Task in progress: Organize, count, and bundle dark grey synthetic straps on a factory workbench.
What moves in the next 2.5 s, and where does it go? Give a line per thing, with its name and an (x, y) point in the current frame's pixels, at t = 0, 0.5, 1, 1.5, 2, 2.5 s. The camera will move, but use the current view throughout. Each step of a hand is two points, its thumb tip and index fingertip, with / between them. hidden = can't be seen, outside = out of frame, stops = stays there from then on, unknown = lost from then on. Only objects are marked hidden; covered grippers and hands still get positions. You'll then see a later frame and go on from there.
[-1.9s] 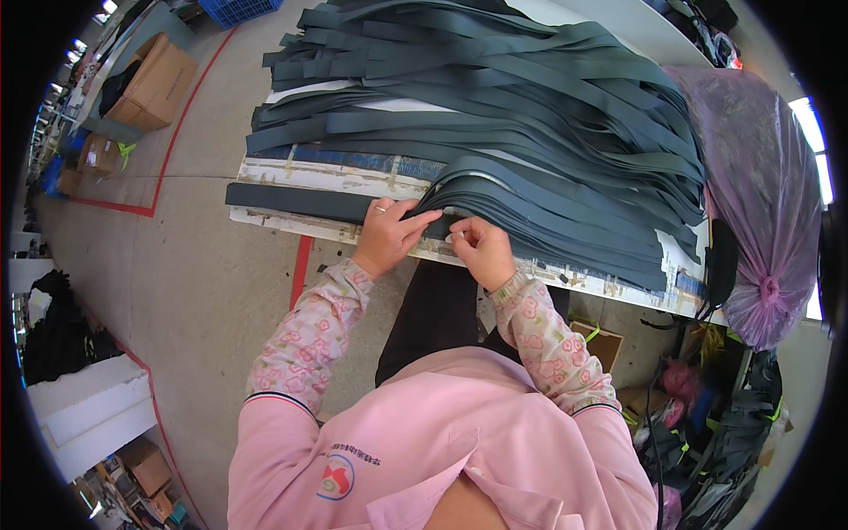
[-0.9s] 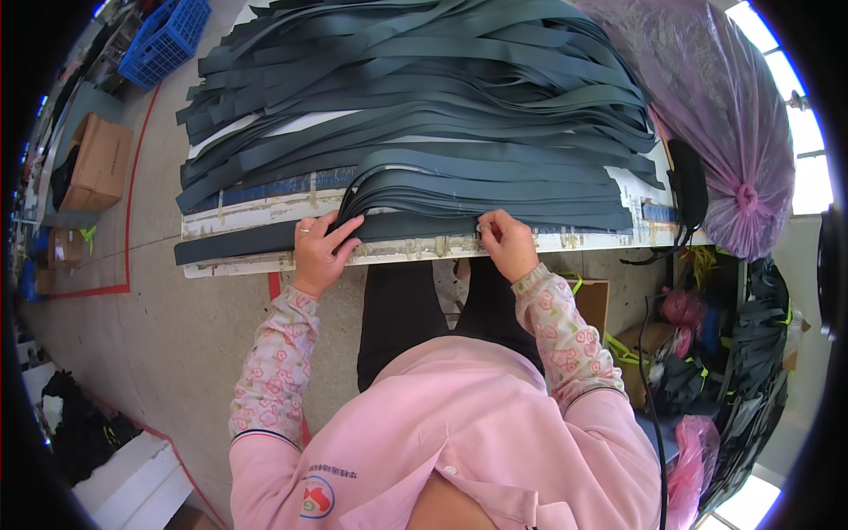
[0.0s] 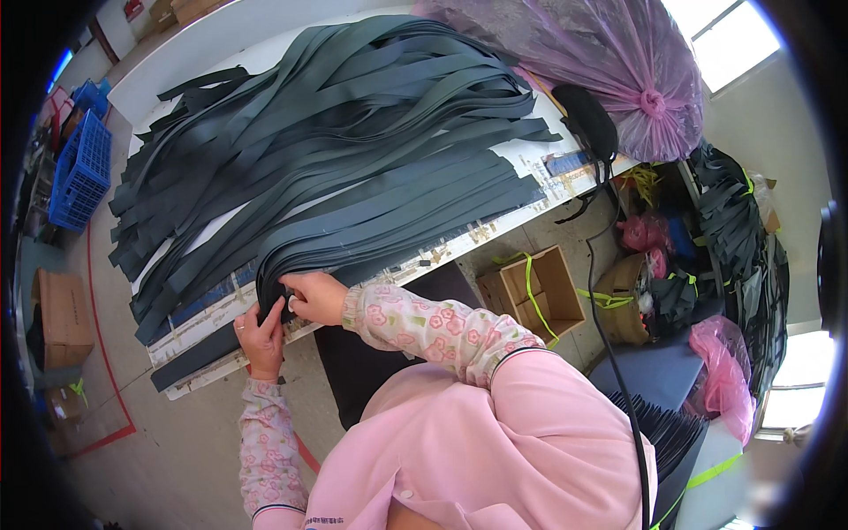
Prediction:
stacked bundle of dark grey straps: (311, 241) (291, 256) (292, 255) (292, 253) stops
small white chalk piece: (292, 303) (299, 308) (312, 302) (326, 296) (390, 264) (389, 265)
right hand: (293, 306)/(279, 283) (302, 309)/(300, 304) (299, 314)/(296, 310) (330, 296)/(327, 289) (394, 261)/(392, 255) (394, 263)/(392, 256)

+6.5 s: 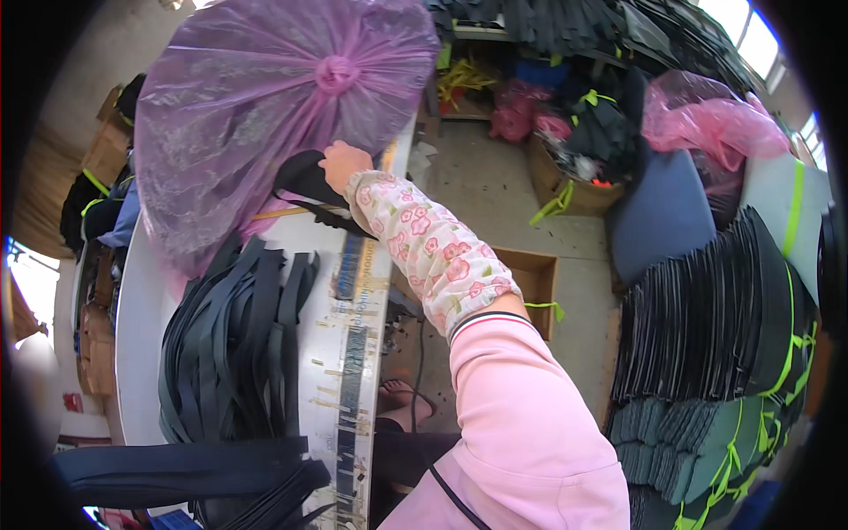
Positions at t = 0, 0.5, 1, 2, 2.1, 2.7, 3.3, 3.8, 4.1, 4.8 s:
stacked bundle of dark grey straps: hidden hidden hidden (401, 400) (402, 389) (526, 278) (536, 187) (485, 342) (481, 342) hidden
black waist pouch with buckle strap: (310, 179) (729, 256) (766, 431) (714, 523) (714, 523) hidden hidden hidden hidden hidden
right hand: (321, 166)/(330, 166) (776, 292)/(768, 289) (773, 430)/(769, 435) (574, 455)/(574, 454) (563, 434)/(558, 433) (542, 348)/(513, 298) (532, 193)/(523, 183) (472, 367)/(476, 361) (491, 354)/(497, 340) (299, 472)/(263, 467)

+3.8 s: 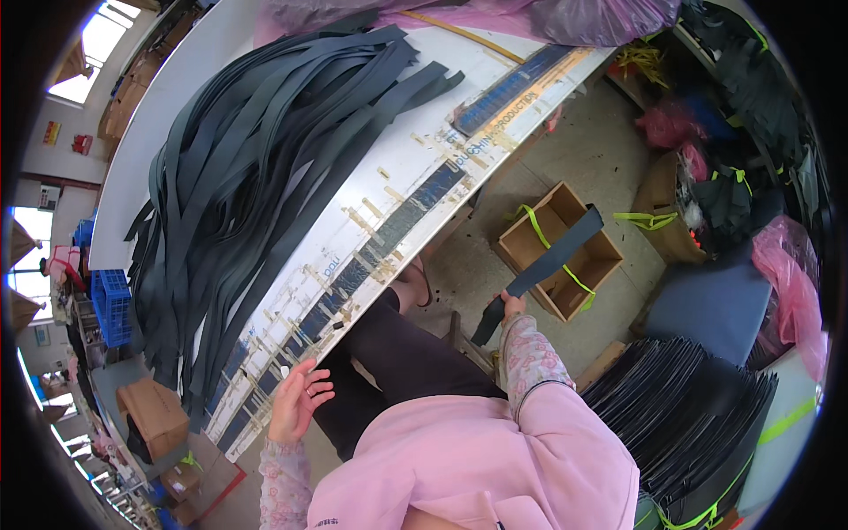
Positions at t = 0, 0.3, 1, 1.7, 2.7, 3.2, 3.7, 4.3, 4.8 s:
stacked bundle of dark grey straps: (530, 278) (505, 282) hidden hidden hidden hidden hidden hidden hidden
loose bundle of dark grey straps: (272, 225) (272, 225) (272, 225) (235, 299) (239, 331) (236, 333) (231, 329) (218, 333) (220, 332)
left hand: (298, 374)/(314, 362) (298, 367)/(309, 356) (271, 321)/(234, 282) (259, 324)/(239, 295) (271, 336)/(258, 312) (271, 335)/(259, 314) (271, 327)/(260, 313) (254, 323)/(215, 292) (266, 328)/(238, 286)
right hand: (502, 291)/(508, 288) (524, 293)/(537, 286) (281, 278)/(246, 251) (279, 246)/(262, 228) (297, 319)/(264, 296) (291, 316)/(262, 295) (224, 292)/(224, 263) (250, 286)/(247, 287) (246, 295)/(238, 292)

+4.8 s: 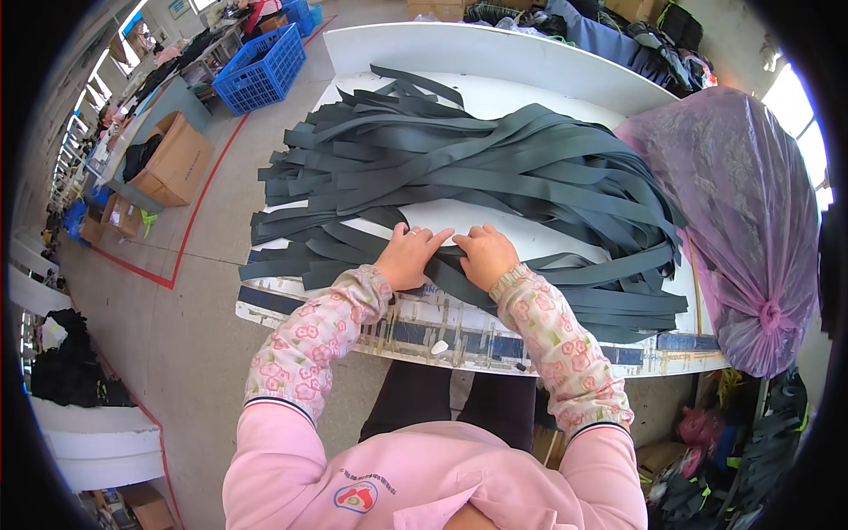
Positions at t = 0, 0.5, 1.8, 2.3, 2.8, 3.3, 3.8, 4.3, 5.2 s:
loose bundle of dark grey straps: (445, 268) (430, 258) (560, 115) (710, 103) (767, 125) hidden (378, 459) (349, 412) (341, 399)
left hand: (425, 286)/(446, 236) (410, 251)/(416, 238) (491, 205)/(499, 100) (580, 193)/(595, 154) unknown
right hand: (465, 259)/(459, 247) (442, 274)/(447, 239) (571, 144)/(570, 101) (721, 145)/(719, 91) (773, 247)/(790, 214) unknown

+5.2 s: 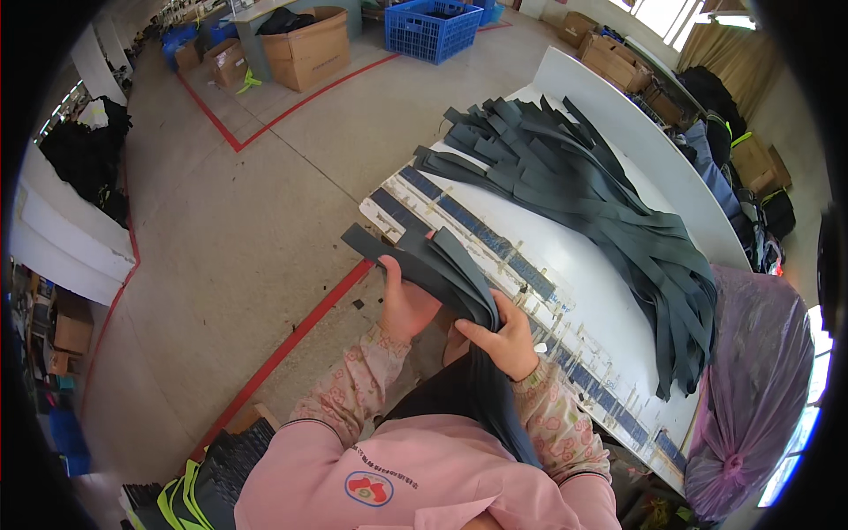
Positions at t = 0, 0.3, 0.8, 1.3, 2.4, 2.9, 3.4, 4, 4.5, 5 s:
loose bundle of dark grey straps: (485, 344) (481, 336) (485, 332) (483, 336) (434, 369) (450, 359) (461, 346) (462, 348) (475, 361) (491, 343)
left hand: (385, 256)/(443, 239) (401, 225)/(452, 192) (481, 285)/(460, 216) (444, 230)/(421, 187) (342, 207)/(386, 181) (360, 233)/(401, 224) (437, 254)/(468, 235) (414, 220)/(457, 222) (395, 220)/(437, 219) (473, 236)/(504, 242)
right hand: (460, 325)/(471, 296) (463, 325)/(468, 295) (471, 321)/(465, 308) (468, 328)/(463, 306) (422, 381)/(425, 351) (443, 361)/(449, 337) (453, 317)/(474, 268) (455, 347)/(472, 310) (496, 332)/(503, 305) (481, 266)/(531, 208)

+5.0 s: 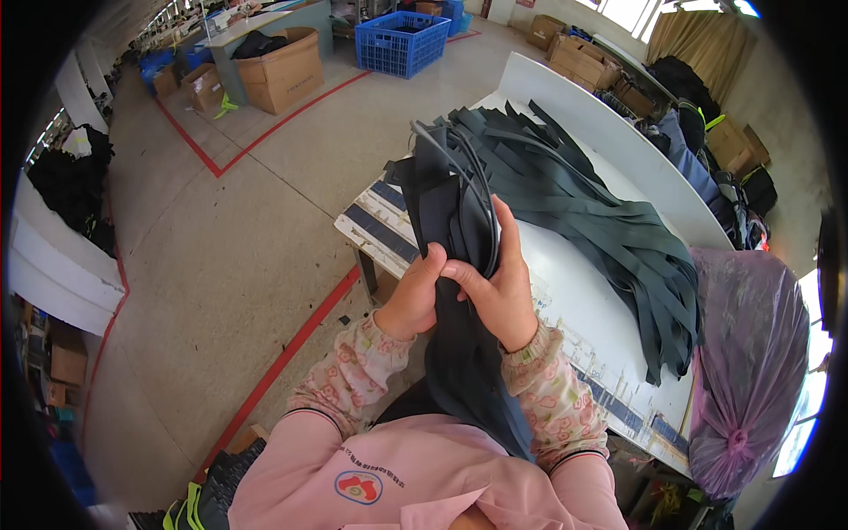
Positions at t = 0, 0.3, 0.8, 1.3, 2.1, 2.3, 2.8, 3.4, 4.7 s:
loose bundle of dark grey straps: (461, 338) (457, 344) (454, 347) (452, 349) (467, 335) (463, 340) (457, 345) (463, 345) (475, 354)
left hand: (433, 238)/(466, 242) (456, 255)/(471, 242) (432, 234)/(451, 223) (439, 251)/(491, 243) (426, 231)/(470, 210) (383, 218)/(468, 195) (468, 279)/(504, 254) (496, 312)/(528, 282) (501, 333)/(537, 297)
right hand: (444, 266)/(490, 209) (437, 278)/(494, 209) (428, 319)/(488, 237) (429, 350)/(444, 313) (439, 343)/(458, 300) (443, 353)/(451, 315) (502, 334)/(509, 291) (537, 231)/(537, 207) (568, 203)/(555, 155)

